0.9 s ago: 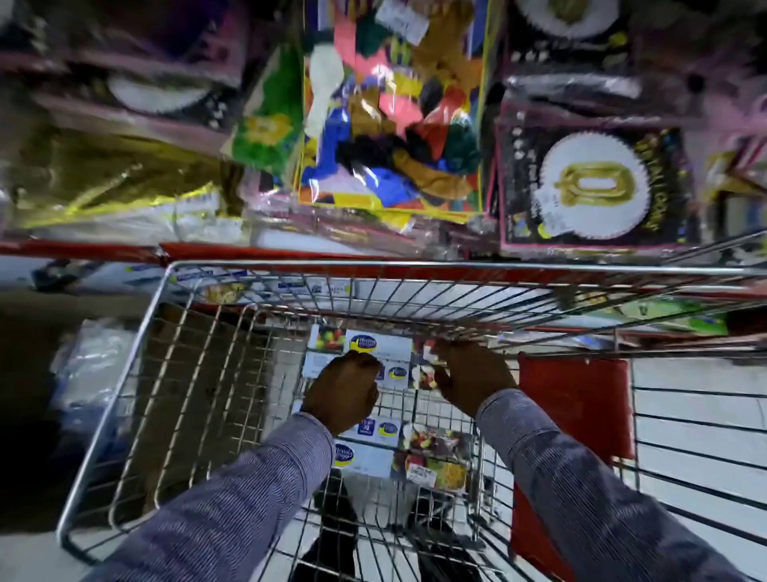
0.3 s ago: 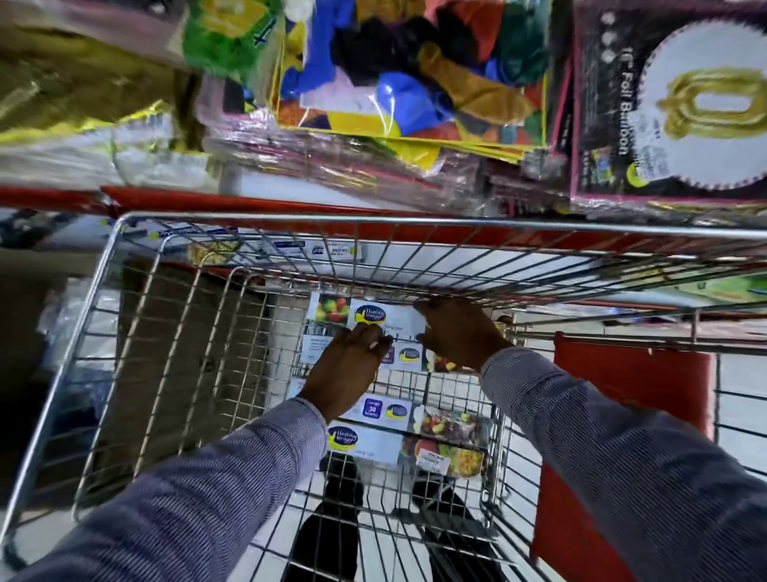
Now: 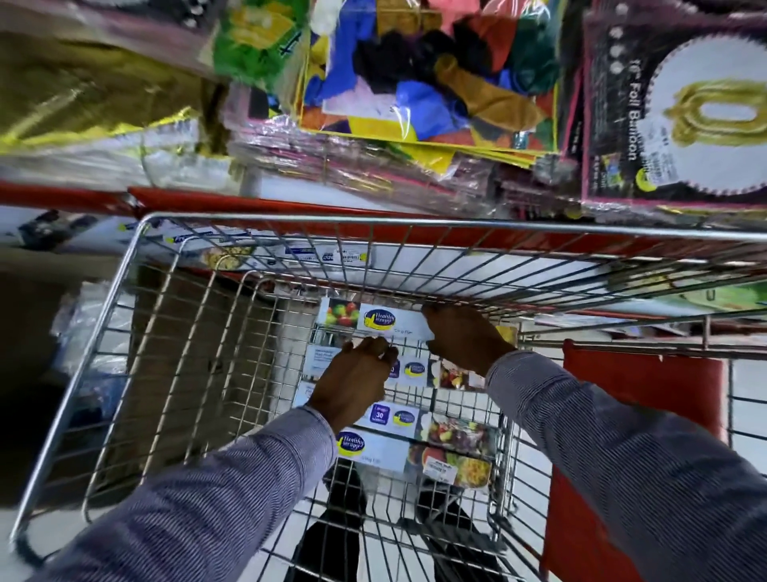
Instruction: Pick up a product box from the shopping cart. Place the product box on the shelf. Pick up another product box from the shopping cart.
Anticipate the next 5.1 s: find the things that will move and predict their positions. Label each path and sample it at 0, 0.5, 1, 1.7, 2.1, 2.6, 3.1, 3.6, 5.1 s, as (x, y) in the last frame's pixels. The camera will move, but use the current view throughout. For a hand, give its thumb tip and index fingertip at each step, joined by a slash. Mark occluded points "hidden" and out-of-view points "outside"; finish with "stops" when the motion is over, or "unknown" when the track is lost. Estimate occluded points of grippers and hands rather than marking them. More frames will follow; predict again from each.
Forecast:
light blue cling wrap box: (417, 325) (415, 299) hidden hidden hidden hidden hidden hidden hidden
light blue cling wrap box: (401, 368) (396, 412) hidden hidden hidden hidden hidden hidden hidden
left hand: (374, 380)/(389, 343) (328, 506)/(364, 402) unknown
right hand: (433, 342)/(430, 304) (462, 343)/(453, 266) unknown

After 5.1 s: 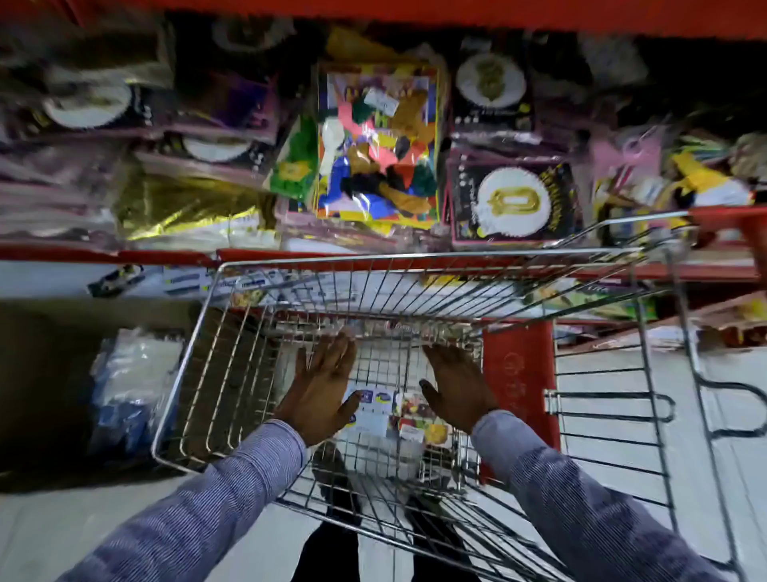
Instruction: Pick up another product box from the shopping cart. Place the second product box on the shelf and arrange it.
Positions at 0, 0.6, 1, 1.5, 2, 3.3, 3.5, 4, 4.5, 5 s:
light blue cling wrap box: (369, 401) (371, 394) (382, 378) (369, 303) outside outside outside outside outside outside
light blue cling wrap box: (366, 424) (363, 419) (366, 422) (369, 382) (428, 147) outside outside outside outside outside
left hand: (361, 389)/(352, 346) (344, 415)/(351, 404) (347, 423)/(361, 405) (352, 403)/(364, 368) (409, 217)/(423, 106) outside outside outside outside outside
right hand: (422, 380)/(428, 345) (387, 405)/(384, 374) (394, 392)/(389, 365) (376, 332)/(378, 293) outside outside outside outside outside outside

